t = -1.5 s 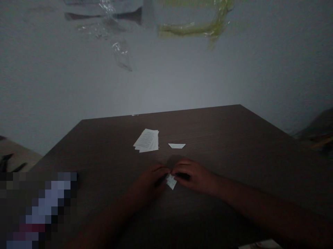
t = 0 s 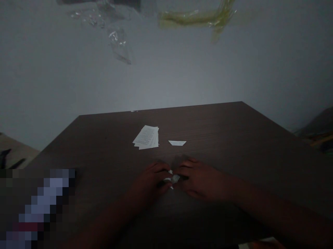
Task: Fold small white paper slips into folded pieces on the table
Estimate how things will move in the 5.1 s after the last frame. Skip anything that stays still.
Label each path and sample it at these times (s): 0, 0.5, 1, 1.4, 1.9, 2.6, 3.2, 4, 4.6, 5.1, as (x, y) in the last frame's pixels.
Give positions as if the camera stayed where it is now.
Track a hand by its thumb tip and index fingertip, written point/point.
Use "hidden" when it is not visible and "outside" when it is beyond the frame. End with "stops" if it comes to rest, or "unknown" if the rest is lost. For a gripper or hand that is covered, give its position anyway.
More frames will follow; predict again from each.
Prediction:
left hand: (166, 183)/(174, 181) (162, 176)/(170, 179) (160, 181)/(170, 174) (160, 180)/(167, 176) (158, 184)/(167, 179) (158, 184)/(166, 183) (159, 180)/(169, 179) (161, 183)/(171, 182) (165, 185)/(172, 186) (165, 184)/(173, 187)
right hand: (183, 190)/(173, 189) (183, 191)/(174, 191) (182, 190)/(177, 189) (177, 187)/(177, 187) (178, 188)/(178, 187) (178, 189)/(177, 187) (177, 187)/(174, 189) (175, 177)/(174, 177) (180, 177)/(179, 177) (175, 176)/(176, 174)

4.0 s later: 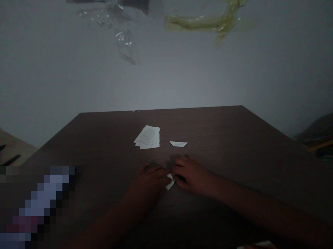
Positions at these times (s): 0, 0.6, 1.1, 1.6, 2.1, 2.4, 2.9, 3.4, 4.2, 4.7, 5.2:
left hand: (160, 184)/(171, 183) (164, 186)/(171, 187) (165, 185)/(172, 188) (166, 192)/(176, 186) (167, 190)/(175, 184) (170, 188)/(172, 187) (162, 182)/(164, 184) (163, 177)/(165, 181) (163, 178)/(164, 177) (166, 179)/(168, 177) (165, 177)/(169, 177)
right hand: (174, 178)/(173, 178) (179, 178)/(179, 178) (174, 177)/(175, 175) (174, 176)/(176, 174) (175, 184)/(174, 180) (174, 187)/(174, 187) (174, 183)/(175, 185) (174, 179)/(174, 180) (172, 174)/(177, 175) (171, 175)/(178, 175) (172, 175)/(179, 175)

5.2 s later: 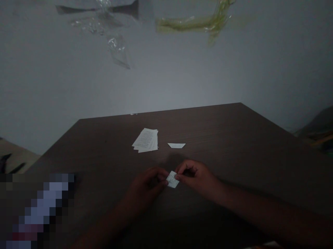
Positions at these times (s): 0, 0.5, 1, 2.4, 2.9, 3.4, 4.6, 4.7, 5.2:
small folded white paper slip: (173, 179) (173, 177) (173, 178) (174, 188) (176, 186) (175, 184) (175, 183) (175, 183) (175, 187)
left hand: (165, 180)/(168, 179) (166, 180)/(168, 177) (167, 182)/(166, 178) (164, 181)/(167, 185) (166, 183)/(172, 185) (167, 184)/(172, 186) (167, 197)/(173, 189) (167, 199)/(174, 189) (169, 203)/(175, 188)

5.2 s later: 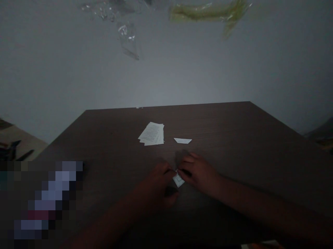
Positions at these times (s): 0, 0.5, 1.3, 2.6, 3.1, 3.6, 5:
small folded white paper slip: (178, 180) (180, 177) (178, 180) (178, 178) (174, 175) (176, 176) (175, 171)
left hand: (173, 195)/(179, 181) (170, 196)/(178, 182) (171, 181)/(176, 178) (171, 186)/(178, 180) (168, 174)/(172, 177) (168, 180)/(175, 177) (164, 170)/(168, 173)
right hand: (177, 171)/(179, 174) (175, 188)/(177, 173) (179, 171)/(179, 172) (185, 169)/(185, 171) (187, 170)/(188, 171) (182, 180)/(176, 180) (176, 171)/(181, 174)

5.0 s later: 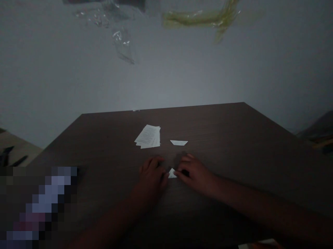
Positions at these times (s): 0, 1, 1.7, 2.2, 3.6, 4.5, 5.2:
left hand: (162, 173)/(165, 177) (165, 173)/(166, 177) (165, 172)/(165, 176) (160, 175)/(164, 172) (168, 180)/(173, 177) (166, 175)/(172, 182) (172, 192)/(176, 184)
right hand: (173, 174)/(178, 177) (175, 171)/(178, 176) (175, 173)/(176, 174) (176, 171)/(177, 171) (181, 168)/(178, 168) (176, 182)/(173, 175) (178, 171)/(176, 172)

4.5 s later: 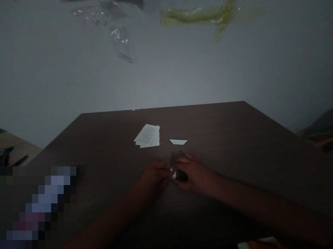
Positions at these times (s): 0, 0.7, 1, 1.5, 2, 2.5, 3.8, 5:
left hand: (165, 175)/(171, 181) (172, 191)/(175, 183) (170, 191)/(175, 183) (165, 193)/(176, 179) (168, 194)/(177, 180) (170, 202)/(178, 186) (164, 199)/(176, 183) (165, 201)/(176, 182)
right hand: (176, 181)/(172, 174) (177, 170)/(175, 172) (177, 164)/(176, 166) (177, 167)/(177, 163) (180, 166)/(180, 163) (180, 174)/(178, 172) (179, 178)/(181, 176) (179, 176)/(183, 174)

